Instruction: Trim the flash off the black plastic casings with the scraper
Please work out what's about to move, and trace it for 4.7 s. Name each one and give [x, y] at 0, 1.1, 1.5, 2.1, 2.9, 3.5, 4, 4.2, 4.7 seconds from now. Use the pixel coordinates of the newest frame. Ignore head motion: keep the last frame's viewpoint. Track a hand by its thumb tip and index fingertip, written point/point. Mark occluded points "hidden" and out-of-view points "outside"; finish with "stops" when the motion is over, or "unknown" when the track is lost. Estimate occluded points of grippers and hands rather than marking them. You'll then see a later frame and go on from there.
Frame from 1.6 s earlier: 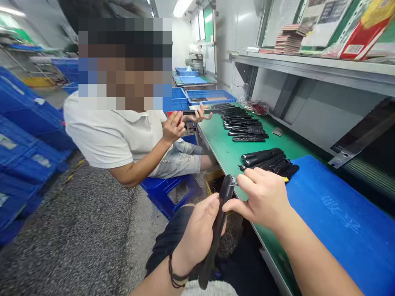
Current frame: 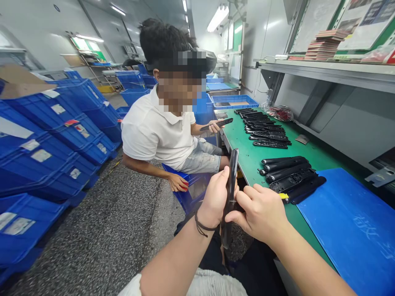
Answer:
yellow-handled scraper: [274, 197] [274, 201] [239, 206] [239, 197] [283, 199] [287, 194] [289, 191] stops
black plastic casing: [230, 197] [207, 178] [219, 186] [224, 201] [233, 206] [235, 203] [241, 203] [236, 221] [232, 230]
left hand: [233, 161]/[236, 178] [196, 161]/[200, 166] unknown
right hand: [224, 217]/[240, 204] [240, 198]/[241, 198] [229, 201]/[229, 205] [246, 195]/[239, 204] [232, 218]/[247, 206] [242, 202]/[250, 198] [240, 204]/[256, 209] [244, 198]/[256, 208] [239, 203]/[255, 202]

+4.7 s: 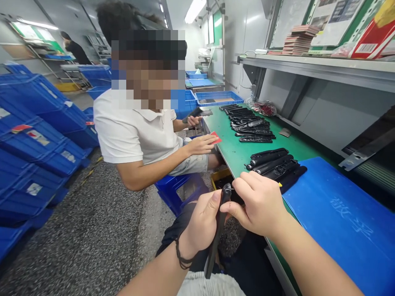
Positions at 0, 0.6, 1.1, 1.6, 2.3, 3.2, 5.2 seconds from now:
yellow-handled scraper: [273, 186] [275, 189] [256, 194] [248, 198] [243, 202] [314, 160] [336, 172]
black plastic casing: [217, 230] [222, 230] [214, 209] [208, 196] [196, 190] [232, 173] hidden
left hand: [219, 189]/[225, 214] [223, 182]/[226, 208] [205, 165]/[215, 188] [196, 154]/[207, 174] [180, 155]/[189, 164] [246, 166]/[247, 159] [266, 180]/[279, 163]
right hand: [221, 202]/[239, 198] [223, 201]/[242, 199] [204, 220]/[224, 203] [195, 233]/[219, 215] [198, 229]/[216, 228] [303, 165]/[296, 161] [274, 168]/[275, 145]

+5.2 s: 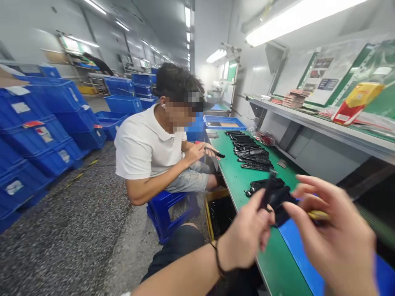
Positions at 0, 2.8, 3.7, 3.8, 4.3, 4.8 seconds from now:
yellow-handled scraper: [317, 216] [262, 211] [250, 213] [246, 215] [245, 218] [224, 218]
black plastic casing: [265, 201] [219, 221] [212, 202] [209, 201] [201, 198] hidden
left hand: [269, 214]/[278, 200] [224, 206]/[226, 191] [216, 190]/[218, 180] [214, 187]/[216, 178] [201, 179]/[202, 189] unknown
right hand: [276, 205]/[277, 189] [216, 220]/[233, 217] [200, 236]/[218, 224] [193, 247]/[214, 226] [196, 234]/[213, 233] [217, 228]/[217, 210]

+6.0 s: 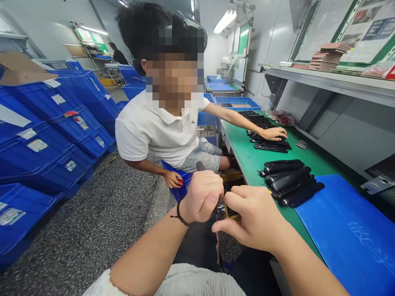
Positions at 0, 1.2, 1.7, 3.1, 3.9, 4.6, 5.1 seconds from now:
yellow-handled scraper: [230, 206] hidden [286, 187] [252, 197] [259, 192] [245, 192] [301, 172]
black plastic casing: [211, 187] [218, 215] [224, 217] [210, 187] [192, 171] [225, 175] [221, 195]
left hand: [219, 193]/[216, 203] [225, 184]/[226, 205] [230, 189]/[228, 210] [206, 144]/[211, 165] [176, 148]/[183, 157] [209, 164]/[209, 161] [219, 175]/[219, 194]
right hand: [210, 225]/[234, 214] [229, 197]/[245, 194] [230, 196]/[251, 198] [197, 233]/[222, 212] [223, 200]/[232, 208] [234, 190]/[238, 196] [278, 175]/[277, 170]

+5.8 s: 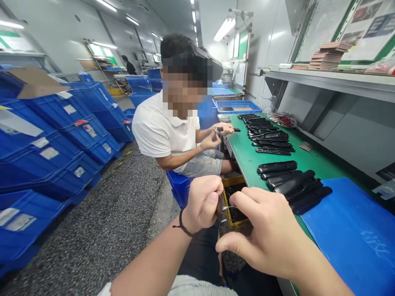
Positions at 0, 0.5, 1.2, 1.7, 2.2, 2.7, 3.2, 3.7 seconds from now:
yellow-handled scraper: [237, 207] [276, 206] [286, 188] [283, 194] [288, 189] [290, 189] [306, 166] [272, 179]
black plastic casing: [221, 212] [219, 207] [220, 198] [233, 199] [236, 192] [238, 193] [234, 189] [244, 202]
left hand: [217, 189]/[215, 203] [216, 193]/[214, 201] [221, 179]/[213, 199] [231, 181]/[221, 199] [235, 192]/[236, 196] [231, 184]/[228, 198] [230, 176]/[225, 193] [252, 193]/[251, 187]
right hand: [213, 234]/[237, 220] [210, 226]/[234, 221] [243, 195]/[250, 202] [225, 204]/[246, 205] [231, 200]/[251, 207] [235, 200]/[254, 199] [290, 165]/[297, 158] [266, 181]/[275, 189]

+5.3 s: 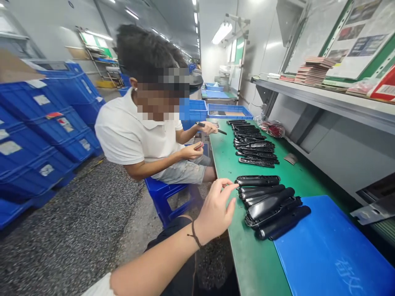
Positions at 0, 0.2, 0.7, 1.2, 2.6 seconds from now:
yellow-handled scraper: hidden hidden [196, 250] [210, 254] [228, 215]
black plastic casing: hidden hidden [169, 255] [164, 261] [148, 218]
left hand: [232, 200]/[239, 187] [244, 244]/[254, 222] [174, 216]/[199, 234] [168, 224]/[179, 257] [149, 190]/[166, 189]

